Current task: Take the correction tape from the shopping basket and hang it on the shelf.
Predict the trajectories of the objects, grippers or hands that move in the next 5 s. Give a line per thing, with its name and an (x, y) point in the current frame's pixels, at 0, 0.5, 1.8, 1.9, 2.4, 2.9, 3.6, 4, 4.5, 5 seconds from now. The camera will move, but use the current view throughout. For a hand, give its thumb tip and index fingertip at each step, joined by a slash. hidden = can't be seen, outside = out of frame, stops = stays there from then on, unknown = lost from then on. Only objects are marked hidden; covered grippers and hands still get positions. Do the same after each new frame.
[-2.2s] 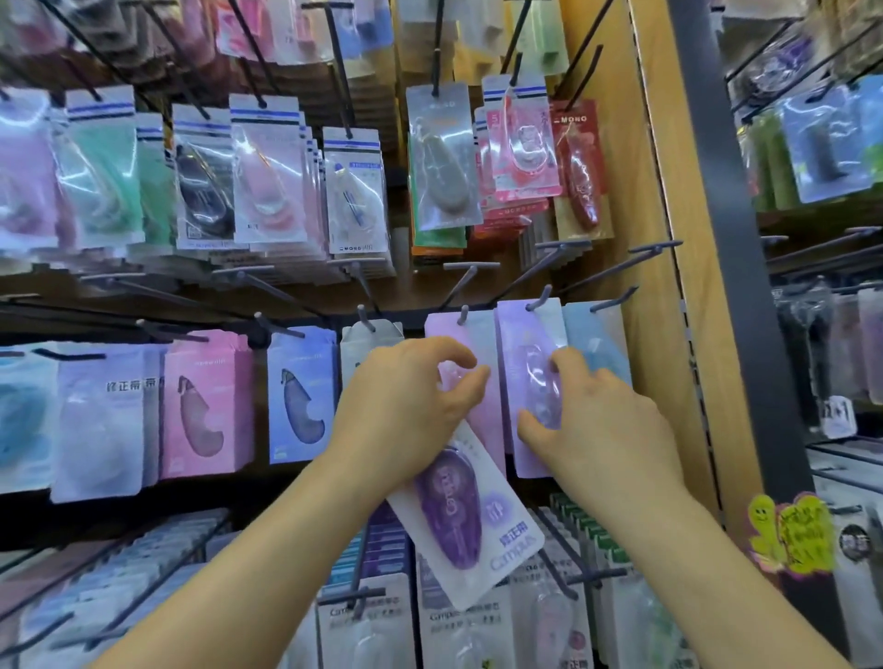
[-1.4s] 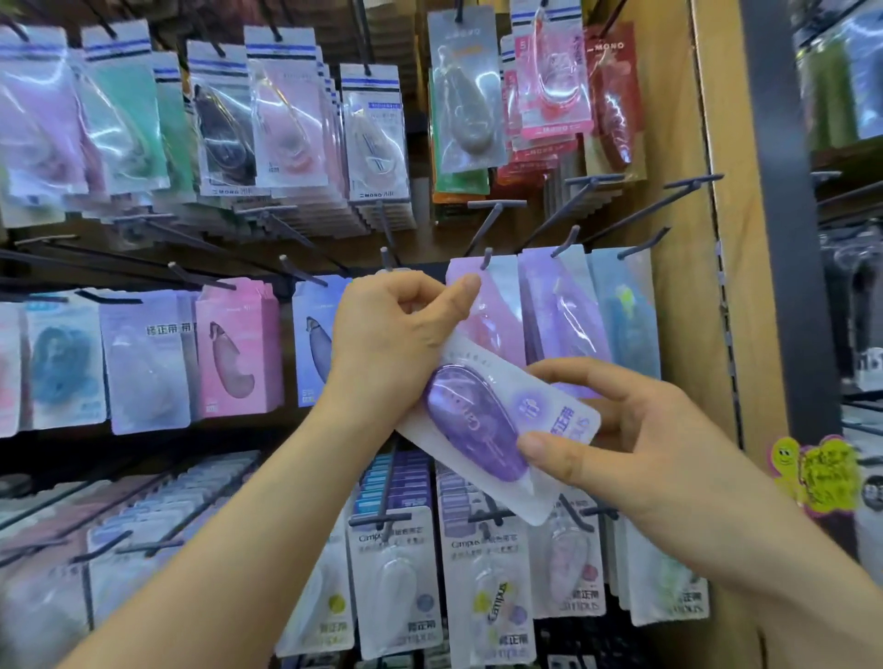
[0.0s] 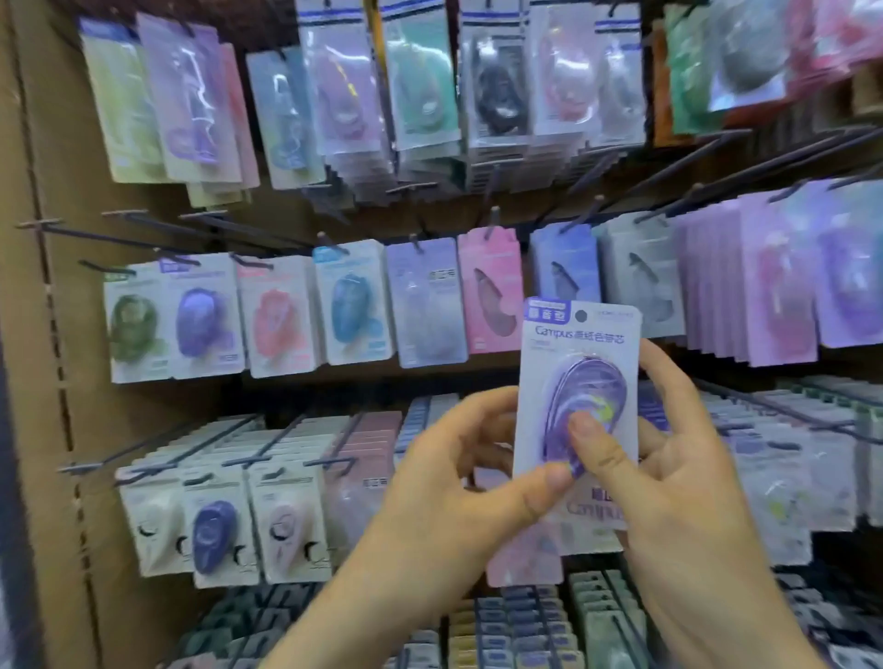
purple correction tape on white card: (577, 411) (227, 386) (126, 312) (129, 312) (103, 311) hidden hidden hidden hidden hidden
left hand: (564, 472)/(563, 410) (267, 438)/(241, 354) (191, 335)/(172, 317) (190, 334)/(175, 314) (209, 337)/(179, 262) outside outside outside outside outside
right hand: (560, 429)/(613, 331) (318, 422)/(347, 345) (218, 373)/(198, 339) (231, 379)/(206, 349) (339, 459)/(280, 431) outside unknown

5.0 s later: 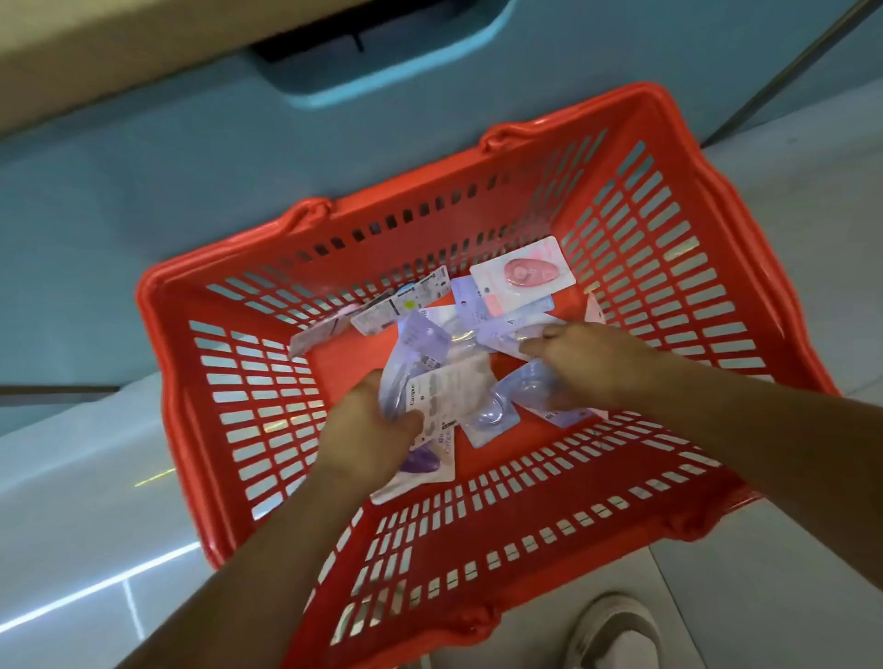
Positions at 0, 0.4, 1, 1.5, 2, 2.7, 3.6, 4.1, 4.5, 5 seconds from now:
lavender correction tape pack: (448, 393) (357, 363) hidden hidden hidden hidden hidden hidden hidden hidden
lavender correction tape pack: (524, 335) (595, 253) hidden hidden hidden hidden hidden hidden hidden hidden
pink correction tape on white card: (595, 317) (589, 362) hidden hidden hidden hidden hidden hidden hidden hidden
left hand: (414, 412)/(408, 388) (332, 455)/(325, 399) unknown
right hand: (523, 395)/(514, 349) (604, 268)/(606, 291) unknown

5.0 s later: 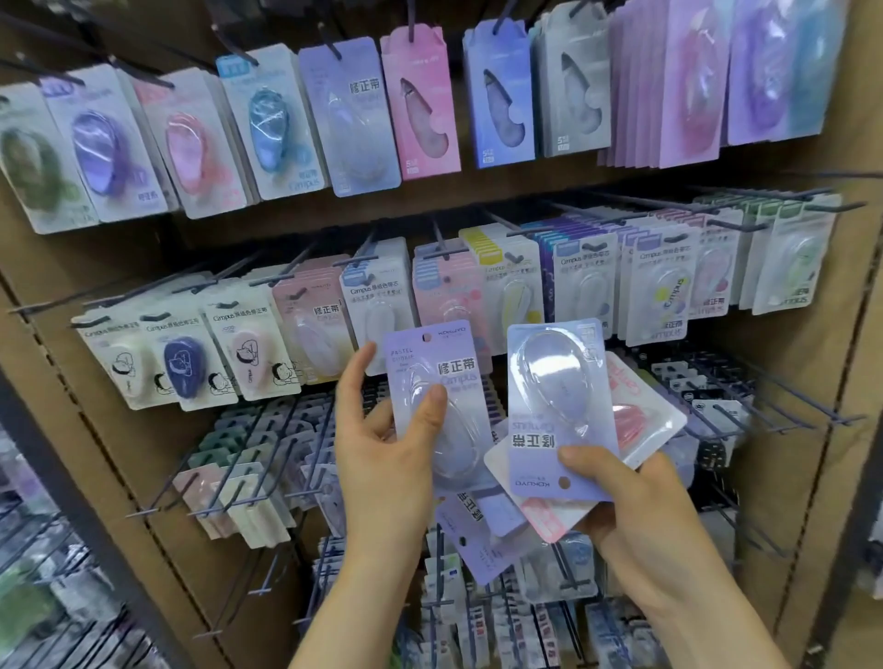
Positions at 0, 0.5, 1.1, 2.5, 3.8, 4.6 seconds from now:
lavender correction tape pack: (439, 404) (455, 419) (380, 346) (346, 115) (317, 94) (317, 94)
lavender correction tape pack: (486, 531) (486, 522) hidden (360, 255) (389, 257) (272, 239)
lavender correction tape pack: (561, 410) (555, 389) (507, 247) (445, 117) (523, 97) (446, 224)
lavender correction tape pack: hidden hidden (450, 348) (396, 207) (442, 186) (420, 319)
pink correction tape on white card: (614, 430) (614, 403) (579, 242) (485, 128) (532, 167) (501, 212)
left hand: (437, 385)/(386, 341) (481, 418)/(431, 354) (394, 368)/(372, 305) (371, 163)/(324, 42) (389, 273)/(378, 223) (244, 135)/(257, 127)
right hand: (561, 458)/(547, 415) (561, 438)/(543, 383) (547, 316)/(492, 251) (456, 159)/(435, 154) (514, 133)/(506, 141) (477, 285)/(464, 233)

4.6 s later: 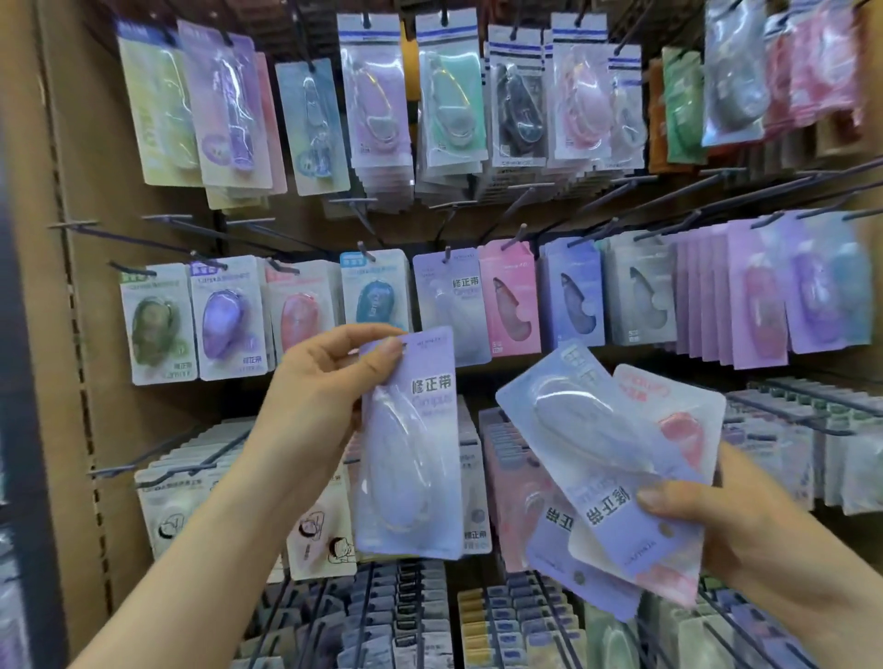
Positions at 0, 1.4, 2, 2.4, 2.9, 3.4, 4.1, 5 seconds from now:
lavender correction tape pack: (410, 444) (458, 312) (449, 308) (446, 305) stops
lavender correction tape pack: (600, 455) (532, 453) (540, 427) (549, 415) (534, 431) (528, 475) (507, 421) (486, 387)
lavender correction tape pack: (579, 559) (534, 527) (539, 516) (546, 509) (537, 520) (499, 553) hidden hidden
pink correction tape on white card: (665, 455) (591, 436) (595, 416) (604, 410) (581, 417) (554, 457) (555, 466) (553, 414)
left hand: (402, 350)/(407, 340) (477, 322)/(422, 235) (466, 347)/(457, 303) (460, 349)/(462, 302) (555, 426)/(562, 349) (538, 509)/(539, 404) (527, 420)/(491, 333) (497, 480)/(493, 350)
right hand: (672, 549)/(603, 454) (562, 496)/(559, 400) (569, 463)/(570, 366) (581, 453)/(577, 378) (563, 461)/(553, 378) (554, 399)/(519, 396) (569, 393)/(565, 376) (524, 369)/(521, 347)

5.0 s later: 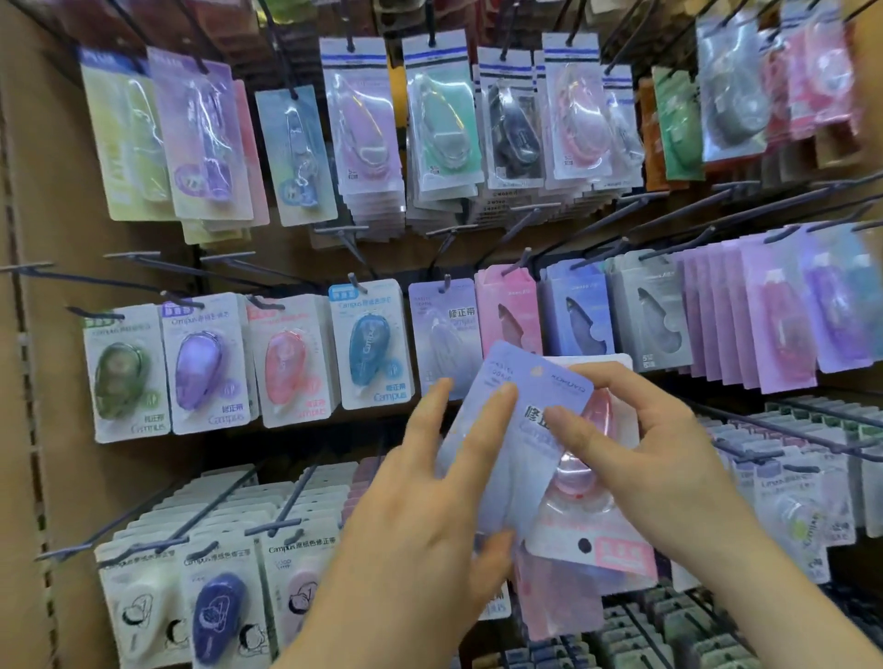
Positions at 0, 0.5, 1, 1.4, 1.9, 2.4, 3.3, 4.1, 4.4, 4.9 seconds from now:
lavender correction tape pack: (508, 439) (451, 352) (462, 341) (455, 346) (443, 339) stops
lavender correction tape pack: hidden hidden (556, 480) (555, 476) (555, 485) (514, 447) (590, 485) (657, 480) (719, 495) (733, 571)
pink correction tape on white card: (586, 466) (563, 387) (578, 409) (575, 411) (579, 428) (583, 437) (467, 422) outside outside outside
left hand: (524, 548)/(508, 390) (466, 443)/(450, 334) (495, 382)/(471, 283) (487, 382)/(466, 299) (445, 399)/(434, 353) (556, 438)/(541, 401) (464, 458)/(458, 472) (554, 527)/(568, 520) (598, 506)/(626, 541) (588, 522)/(562, 579)
right hand: (547, 412)/(542, 386) (525, 342)/(533, 328) (545, 365)/(547, 349) (539, 368)/(552, 310) (552, 382)/(581, 315) (582, 388)/(617, 354) (621, 448)/(621, 402) (712, 482)/(726, 412) (760, 504)/(775, 433) outside/(622, 487)

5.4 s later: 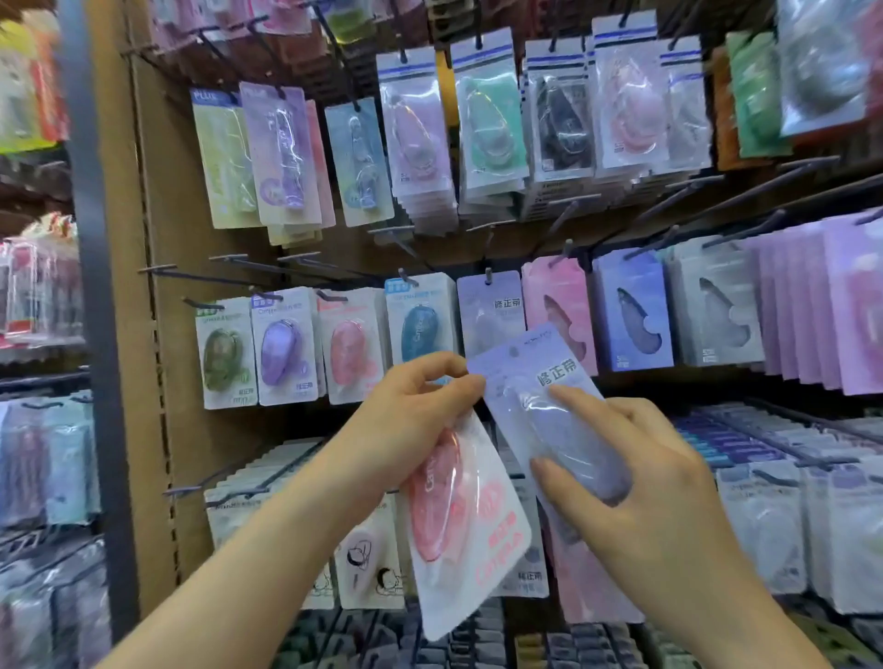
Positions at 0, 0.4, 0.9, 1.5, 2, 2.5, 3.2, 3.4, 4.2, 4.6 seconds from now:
lavender correction tape pack: (555, 425) (496, 325) (481, 329) (484, 327) (485, 330) (474, 325) stops
pink correction tape on white card: (458, 513) (454, 428) (434, 423) (425, 432) (416, 434) (409, 407) (437, 392) (427, 405) (338, 395) (319, 377)
left hand: (493, 380)/(485, 398) (467, 326)/(469, 350) (461, 326)/(453, 351) (422, 336)/(445, 345) (419, 344)/(422, 336) (388, 323)/(390, 315) (383, 422)/(379, 374) (363, 400)/(363, 370) (344, 431)/(293, 324) (332, 416)/(317, 344)
right hand: (524, 465)/(537, 387) (471, 344)/(504, 291) (451, 341)/(483, 295) (471, 331)/(508, 309) (466, 344)/(502, 309) (425, 454)/(415, 405) (502, 378)/(517, 345) (489, 404)/(505, 356) (330, 396)/(355, 324) (305, 392)/(321, 334)

